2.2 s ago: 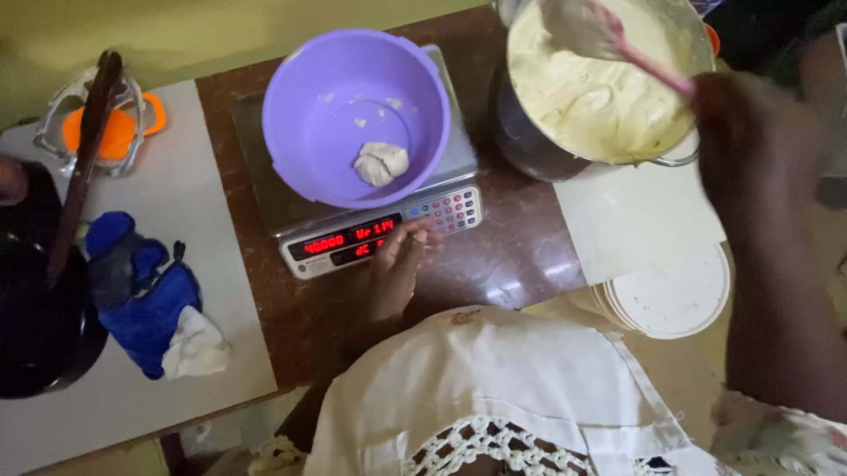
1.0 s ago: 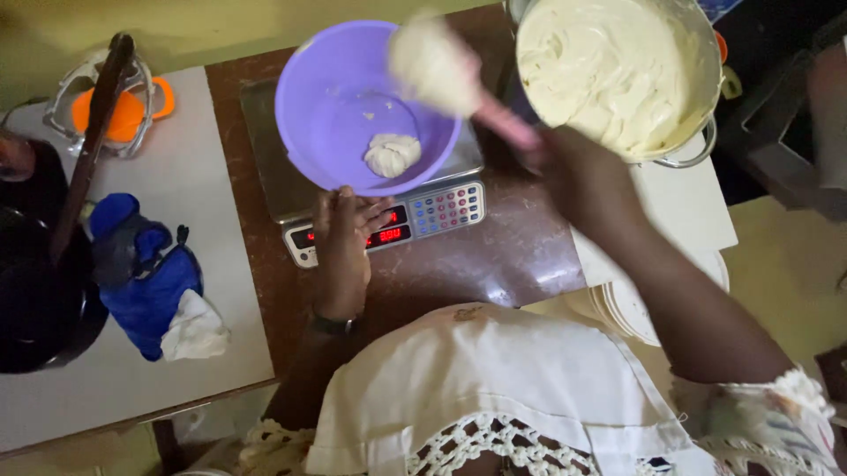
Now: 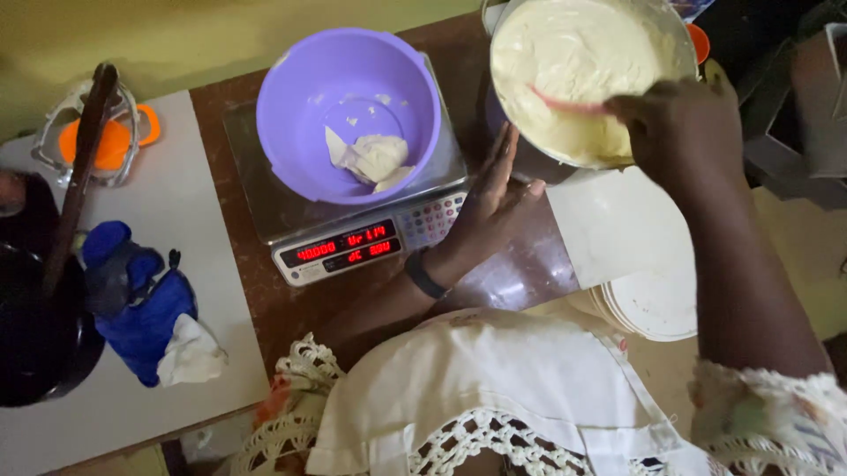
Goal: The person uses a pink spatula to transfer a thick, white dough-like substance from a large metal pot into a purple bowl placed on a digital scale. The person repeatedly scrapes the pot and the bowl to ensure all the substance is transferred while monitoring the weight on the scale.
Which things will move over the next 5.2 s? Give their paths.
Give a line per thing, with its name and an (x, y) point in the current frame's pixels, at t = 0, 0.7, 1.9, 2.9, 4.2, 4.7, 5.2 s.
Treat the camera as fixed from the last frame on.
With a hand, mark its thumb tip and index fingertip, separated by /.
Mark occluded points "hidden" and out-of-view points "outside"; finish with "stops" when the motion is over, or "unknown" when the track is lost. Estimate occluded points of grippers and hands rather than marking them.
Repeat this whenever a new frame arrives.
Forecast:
pink spatula: (566, 107) (640, 53) (626, 89) (495, 124) outside outside (661, 40)
purple plastic bowl: (348, 116) (348, 116) (348, 116) (444, 183) outside outside outside
left hand: (538, 185)/(515, 127) (445, 222)/(452, 199) (478, 236)/(489, 217) (351, 236)/(348, 252) (634, 4)/(612, 15) (617, 0)/(587, 23) (629, 0)/outside
right hand: (632, 116)/(604, 108) (669, 131)/(672, 102) (700, 137)/(691, 118) (593, 127)/(570, 123) outside outside (698, 97)/(693, 86)

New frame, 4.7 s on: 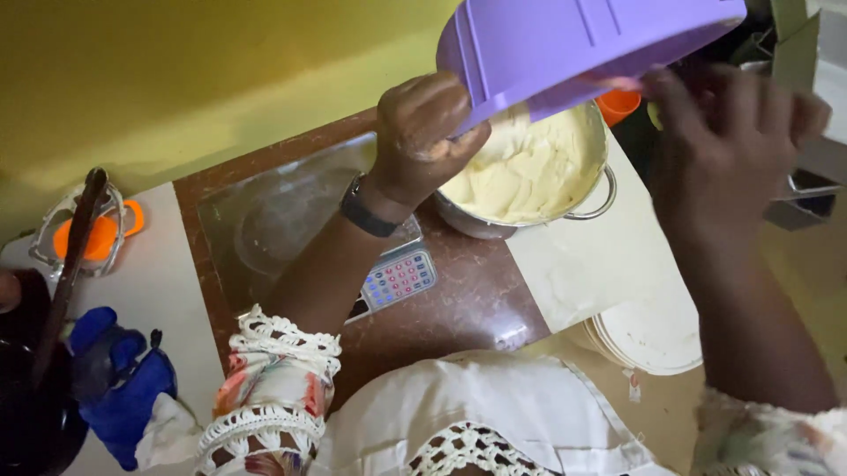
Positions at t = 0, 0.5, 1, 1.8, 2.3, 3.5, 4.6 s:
pink spatula: (611, 82) (563, 113) (563, 128) (587, 143) (553, 179) (672, 224) (452, 257)
purple plastic bowl: (576, 46) (567, 45) (573, 54) (567, 58) (519, 52) (413, 92) (454, 120)
left hand: (483, 103)/(458, 124) (483, 107)/(478, 107) (468, 111)/(451, 141) (466, 114)/(442, 146) (455, 106)/(445, 120) (349, 119)/(355, 142) (394, 226)/(369, 248)
right hand: (682, 83)/(653, 69) (603, 158)/(598, 149) (584, 175)/(573, 186) (617, 180)/(621, 175) (600, 215)/(597, 212) (745, 272)/(723, 259) (504, 286)/(482, 300)

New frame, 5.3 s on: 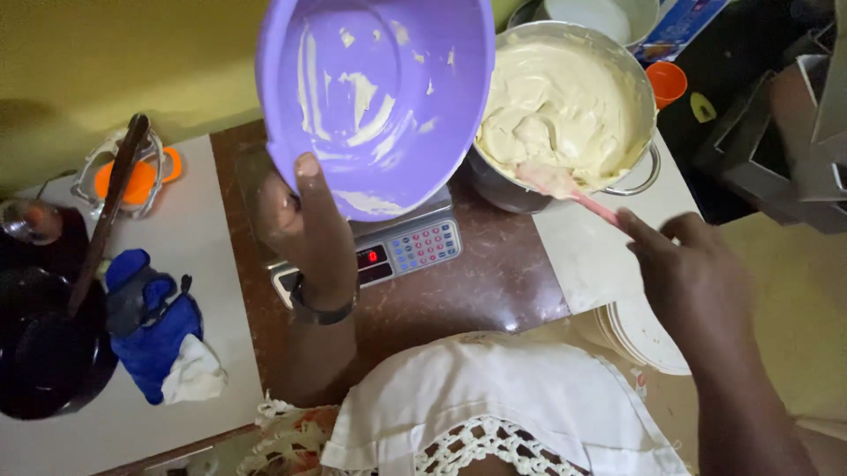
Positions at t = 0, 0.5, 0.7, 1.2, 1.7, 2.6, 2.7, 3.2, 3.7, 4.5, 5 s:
pink spatula: (577, 196) (544, 176) (506, 175) (420, 226) (429, 221) (412, 236) (414, 228) (439, 208) (409, 251) (481, 177) (398, 246)
purple plastic bowl: (377, 99) (449, 153) (447, 176) (416, 177) (421, 189) (416, 185) (404, 181) (389, 164) (373, 142) (406, 165) (399, 147)
left hand: (305, 165)/(315, 205) (362, 209)/(349, 253) (364, 229)/(343, 271) (347, 244)/(353, 264) (344, 256)/(348, 272) (342, 263)/(343, 269) (331, 263)/(332, 274) (333, 259)/(319, 256) (327, 239)/(320, 247) (366, 251)/(347, 284) (332, 238)/(343, 240)
right hand: (643, 249)/(625, 216) (629, 206)/(615, 184) (599, 195)/(574, 181) (474, 274)/(468, 290) (478, 267)/(464, 247) (466, 264)/(450, 250) (471, 263)/(462, 249) (495, 246)/(478, 233) (474, 289)/(457, 271) (532, 222)/(527, 196) (455, 277)/(437, 266)

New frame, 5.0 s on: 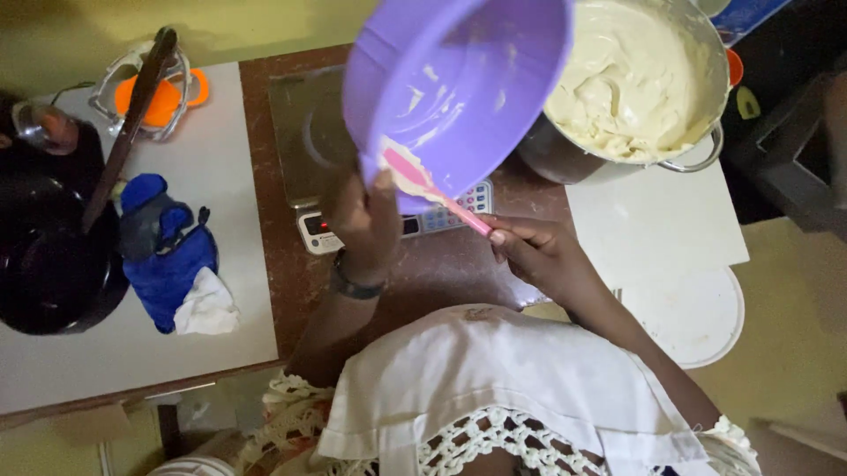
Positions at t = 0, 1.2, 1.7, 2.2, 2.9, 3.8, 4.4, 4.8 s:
pink spatula: (439, 197) hidden hidden hidden (718, 48) (700, 90) (672, 63) (627, 91)
purple plastic bowl: (457, 90) (379, 100) stops
left hand: (379, 176)/(387, 181) (415, 269)/(411, 268) (414, 274)/(410, 263) (381, 292)/(377, 288) (459, 303)/(426, 301) (431, 310)/(405, 301) (408, 297)/(395, 279) (409, 281)/(396, 269)

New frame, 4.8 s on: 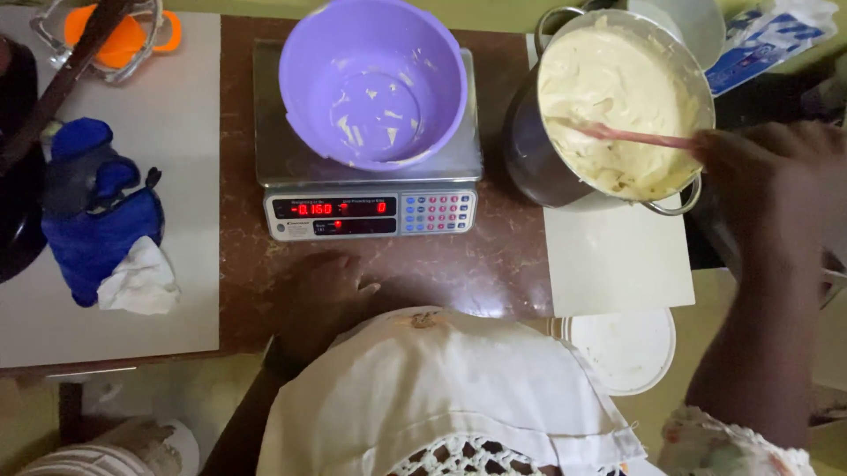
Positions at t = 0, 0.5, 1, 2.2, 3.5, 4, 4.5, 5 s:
pink spatula: (625, 135) (623, 145) (603, 169) (689, 111) (563, 139) (627, 186) (620, 160) (570, 76)
left hand: (378, 289)/(366, 274) (373, 302)/(361, 294) (368, 299)/(355, 290) (375, 284)/(374, 267) (383, 214)/(385, 187) (376, 266)/(386, 251) (383, 261)/(395, 249) (390, 240)/(393, 213)
right hand: (699, 150)/(694, 141) (676, 185)/(679, 182) (648, 215)/(642, 205) (706, 191)/(702, 164) (648, 204)/(635, 182) (676, 210)/(684, 224) (648, 212)/(635, 223) (589, 162)/(592, 147)

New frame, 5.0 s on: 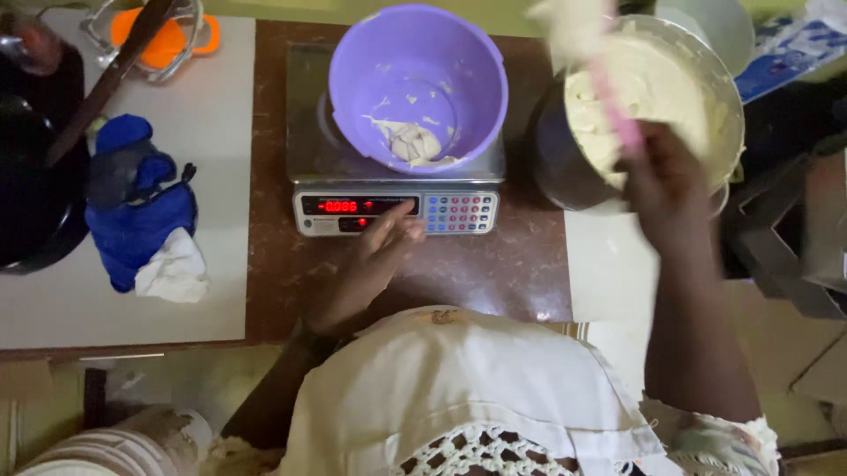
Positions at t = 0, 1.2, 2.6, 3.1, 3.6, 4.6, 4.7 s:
pink spatula: (598, 73) (695, 119) (749, 112) (467, 134) (646, 123) (707, 134) (724, 118)
left hand: (414, 231)/(416, 207) (446, 280)/(448, 254) (433, 270)/(435, 247) (444, 212)/(434, 182) (450, 231)/(442, 193) (443, 243)/(444, 215) (442, 241)/(443, 213)
right hand: (615, 158)/(618, 144) (710, 155)/(699, 122) (755, 185)/(750, 152) (538, 171)/(533, 155) (723, 175)/(707, 157) (721, 214)/(719, 188) (728, 199)/(731, 165)

